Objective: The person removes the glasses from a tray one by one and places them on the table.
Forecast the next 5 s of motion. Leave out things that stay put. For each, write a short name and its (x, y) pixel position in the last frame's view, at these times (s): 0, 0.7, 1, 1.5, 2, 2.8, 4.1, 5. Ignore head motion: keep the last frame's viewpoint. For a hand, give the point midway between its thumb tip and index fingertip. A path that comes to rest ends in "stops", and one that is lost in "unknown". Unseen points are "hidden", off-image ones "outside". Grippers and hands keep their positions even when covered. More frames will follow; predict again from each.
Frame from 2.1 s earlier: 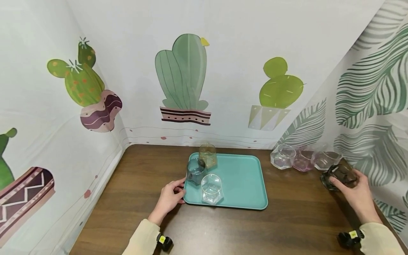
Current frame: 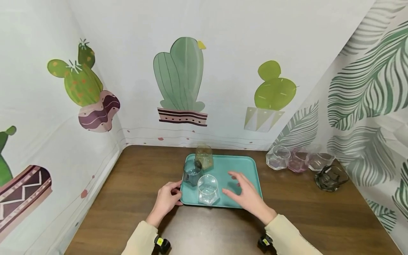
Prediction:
clear faceted glass: (208, 189) (208, 189) (210, 189) (225, 187) (248, 183) (292, 179) (308, 180) (309, 178)
right hand: (226, 182) (206, 187) (209, 187) (225, 184) (250, 181) (297, 177) (314, 179) (318, 179)

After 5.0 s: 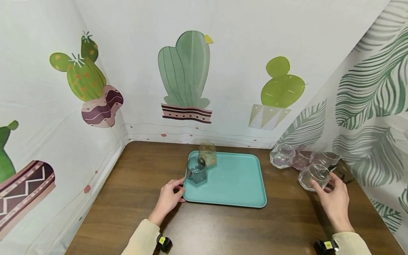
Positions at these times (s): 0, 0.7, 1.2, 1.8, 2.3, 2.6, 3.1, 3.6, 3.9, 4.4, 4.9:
amber glass: (208, 154) (208, 154) (208, 154) (208, 154) (208, 154) (208, 154) (208, 154) (208, 153) (209, 153) (216, 157) (226, 161)
right hand: (323, 178) (330, 175) (306, 171) (267, 166) (238, 158) (225, 154) (214, 150) (208, 150) (208, 150) (215, 153) (226, 157)

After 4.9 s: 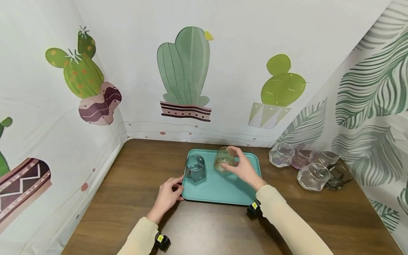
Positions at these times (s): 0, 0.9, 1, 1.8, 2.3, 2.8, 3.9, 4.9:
amber glass: (225, 160) (246, 166) (250, 166) (278, 171) (286, 174) stops
right hand: (226, 156) (249, 162) (253, 163) (281, 168) (291, 172) (292, 172) (296, 172) (242, 163)

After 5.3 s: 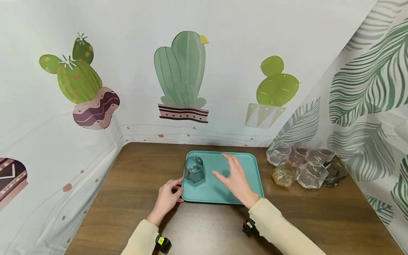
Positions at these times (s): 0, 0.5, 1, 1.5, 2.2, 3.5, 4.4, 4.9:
dark blue glass: (194, 169) (194, 169) (195, 168) (196, 170) (207, 178) (253, 184) (287, 193) (295, 197)
right hand: (218, 163) (201, 165) (194, 165) (194, 167) (205, 175) (253, 181) (290, 190) (297, 194)

